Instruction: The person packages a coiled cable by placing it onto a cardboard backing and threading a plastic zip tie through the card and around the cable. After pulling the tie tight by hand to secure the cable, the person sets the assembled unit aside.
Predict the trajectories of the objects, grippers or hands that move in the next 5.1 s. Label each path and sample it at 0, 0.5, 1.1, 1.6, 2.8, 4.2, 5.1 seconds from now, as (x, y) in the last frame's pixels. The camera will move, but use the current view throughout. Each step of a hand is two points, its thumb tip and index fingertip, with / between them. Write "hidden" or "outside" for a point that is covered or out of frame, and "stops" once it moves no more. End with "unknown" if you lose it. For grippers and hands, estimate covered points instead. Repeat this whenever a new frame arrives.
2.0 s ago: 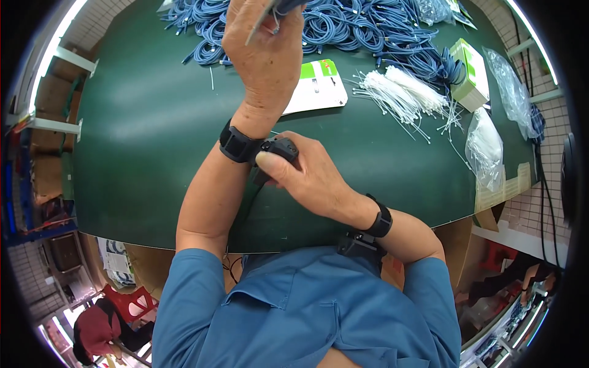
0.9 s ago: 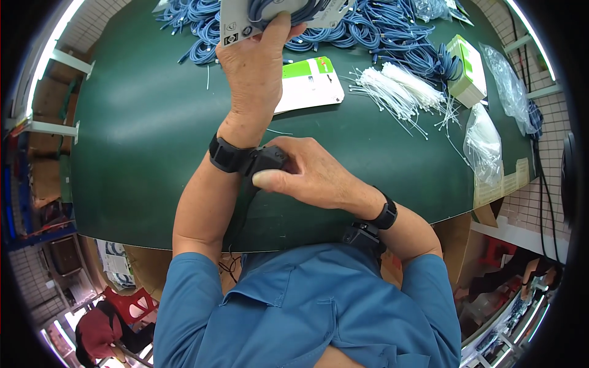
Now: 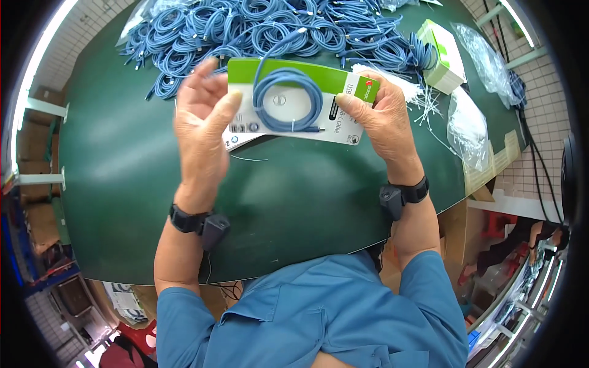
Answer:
green and white card with coiled blue cable: (296, 101) (295, 134) (290, 143) (291, 141) (310, 162) (316, 163) (321, 172)
left hand: (245, 98)/(233, 69) (274, 145)/(281, 115) (274, 151)/(281, 127) (276, 151)/(278, 138) (292, 168)/(293, 159) (295, 172)/(299, 162) (300, 177)/(301, 169)
right hand: (337, 96)/(339, 85) (315, 129)/(317, 102) (307, 141)/(310, 127) (308, 142)/(314, 132) (344, 106)/(347, 100) (350, 98)/(351, 95) (338, 93)/(332, 86)

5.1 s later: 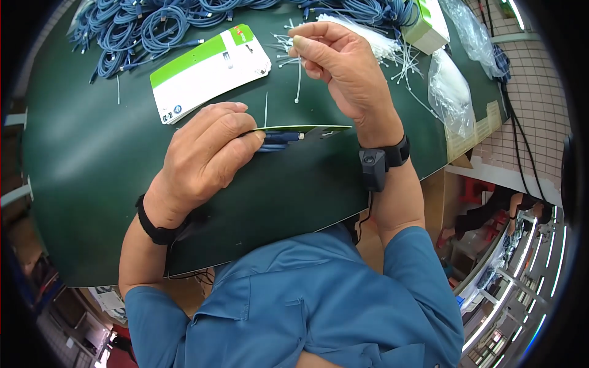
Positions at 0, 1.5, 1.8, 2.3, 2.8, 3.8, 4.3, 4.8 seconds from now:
green and white card with coiled blue cable: (278, 137) (269, 130) (270, 129) (271, 132) (272, 129) (258, 130) (258, 145) (255, 143)
white zip tie: (299, 64) (262, 72) (257, 83) (261, 107) (266, 134) (235, 98) (235, 100) (244, 90)
left hand: (253, 146)/(252, 135) (245, 143)/(246, 131) (244, 142)/(245, 130) (245, 143)/(247, 133) (250, 136)/(249, 135) (233, 118)/(232, 108) (239, 124)/(235, 116) (234, 125)/(233, 117)
right hand: (298, 42)/(290, 36) (252, 90)/(256, 90) (251, 103)/(254, 101) (255, 94)/(252, 103) (257, 106)/(254, 114) (287, 63)/(279, 44) (247, 107)/(240, 91) (244, 103)/(244, 92)

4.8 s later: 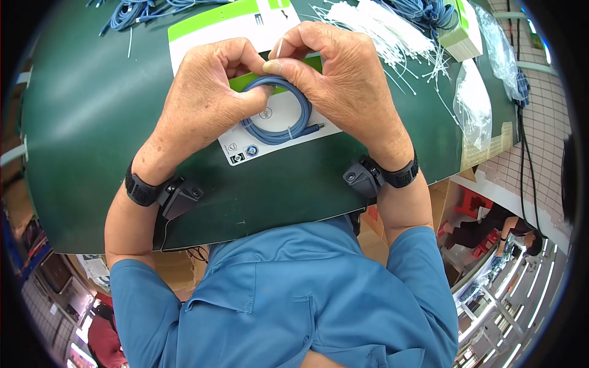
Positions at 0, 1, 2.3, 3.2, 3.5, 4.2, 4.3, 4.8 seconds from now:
green and white card with coiled blue cable: (281, 112) (285, 118) (284, 118) (280, 103) stops
white zip tie: (279, 52) (280, 56) (297, 106) (289, 68) (286, 66) (287, 69) (285, 70) (281, 69)
left hand: (259, 89)/(260, 80) (264, 94)/(267, 86) (262, 94)/(279, 75) (257, 83)/(273, 65) (255, 80)/(273, 61) (255, 82)/(271, 64) stops
right hand: (276, 66)/(278, 54) (285, 35)/(297, 33) (300, 103)/(280, 92) (296, 96)/(285, 88) (293, 94)/(290, 90) (303, 97)/(291, 87) (301, 97)/(289, 89) (292, 93)/(284, 89)

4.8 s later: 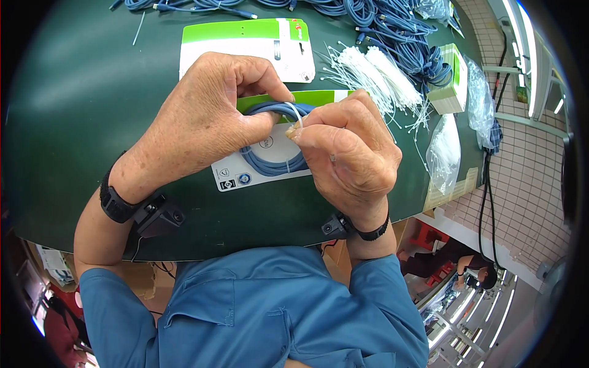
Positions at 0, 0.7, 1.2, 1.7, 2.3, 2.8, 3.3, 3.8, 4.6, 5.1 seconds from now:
green and white card with coiled blue cable: (282, 141) (283, 142) (278, 143) (277, 139) (281, 142) (293, 142) (302, 138) (304, 146) (286, 160) (287, 170)
white zip tie: (297, 112) (293, 107) (291, 111) (286, 106) (280, 108) (280, 114) (269, 106) (270, 115) (289, 120) (285, 125)
left hand: (266, 115)/(283, 102) (267, 116)/(280, 105) (268, 118)/(279, 107) (268, 117)/(278, 106) (263, 120)/(277, 111) (264, 118)/(281, 103) (269, 115)/(282, 94) (265, 118)/(284, 102) (249, 152)/(294, 142) (266, 167)/(289, 156)
right hand: (299, 135)/(299, 135) (292, 123)/(291, 116) (288, 128)/(280, 124) (290, 129)/(279, 120) (284, 131)/(278, 118) (386, 85)/(397, 68) (308, 159)/(308, 97) (337, 133)/(303, 97) (306, 107)/(308, 105) (298, 111)/(299, 111)

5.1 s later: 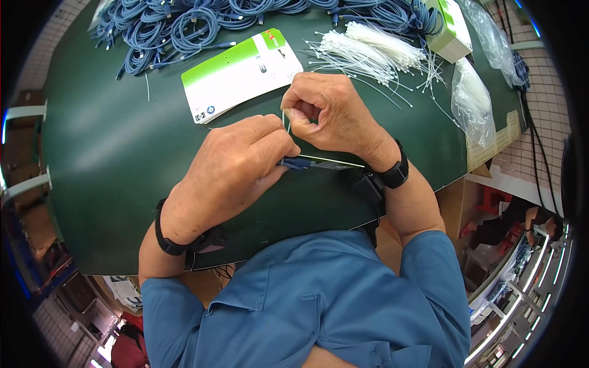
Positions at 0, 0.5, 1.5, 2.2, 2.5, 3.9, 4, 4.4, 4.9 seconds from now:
green and white card with coiled blue cable: (294, 163) (257, 68) (264, 92) (292, 50) (269, 60) (220, 65) (201, 54) (186, 50) (235, 76)
white zip tie: (286, 125) (204, 92) (230, 108) (258, 44) (253, 42) (256, 63) (235, 47) (241, 43) (219, 27)
left hand: (278, 166)/(289, 151) (236, 94)/(228, 66) (263, 91)/(260, 58) (260, 88)/(233, 48) (237, 84)/(210, 39) (184, 78)/(191, 51) (154, 75)/(157, 49) (171, 78)/(174, 52) (222, 88)/(218, 58)
right hand: (294, 110)/(293, 110) (329, 64)/(319, 54) (282, 100)/(272, 85) (306, 74)/(296, 58) (369, 39)/(370, 11) (338, 64)/(341, 61) (334, 66)/(337, 60) (339, 64)/(342, 63) (339, 61)/(340, 59)

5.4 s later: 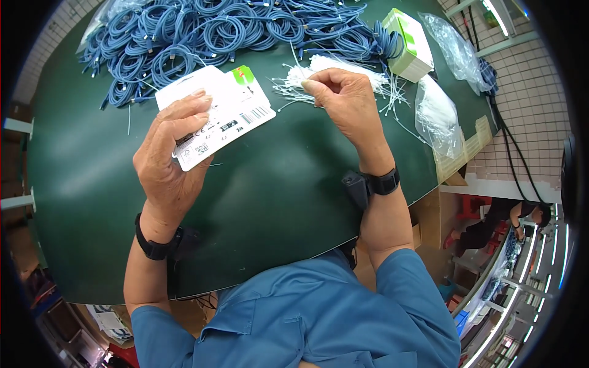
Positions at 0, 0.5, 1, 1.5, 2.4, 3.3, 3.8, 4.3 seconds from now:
green and white card with coiled blue cable: (215, 114) (213, 113) (213, 112) (213, 109) (208, 114) (217, 126) (260, 196) (227, 143)
white zip tie: (207, 68) (217, 70) hidden hidden (222, 75) (239, 80) (233, 134) hidden
white zip tie: (299, 66) (291, 103) (287, 97) (288, 87) (295, 135) (277, 151) (298, 160) hidden
left hand: (221, 131)/(205, 117) (228, 130)/(209, 125) (223, 131)/(209, 127) (224, 132)/(210, 128) (226, 137)/(210, 136) (237, 153)/(225, 148) (258, 200)/(261, 190) (186, 114)/(203, 95)
right hand: (306, 83)/(309, 85) (288, 95)/(287, 91) (288, 98)/(281, 81) (289, 90)/(291, 85) (274, 143)/(269, 129) (261, 157)/(258, 143) (289, 187)/(279, 171) (262, 142)/(258, 133)

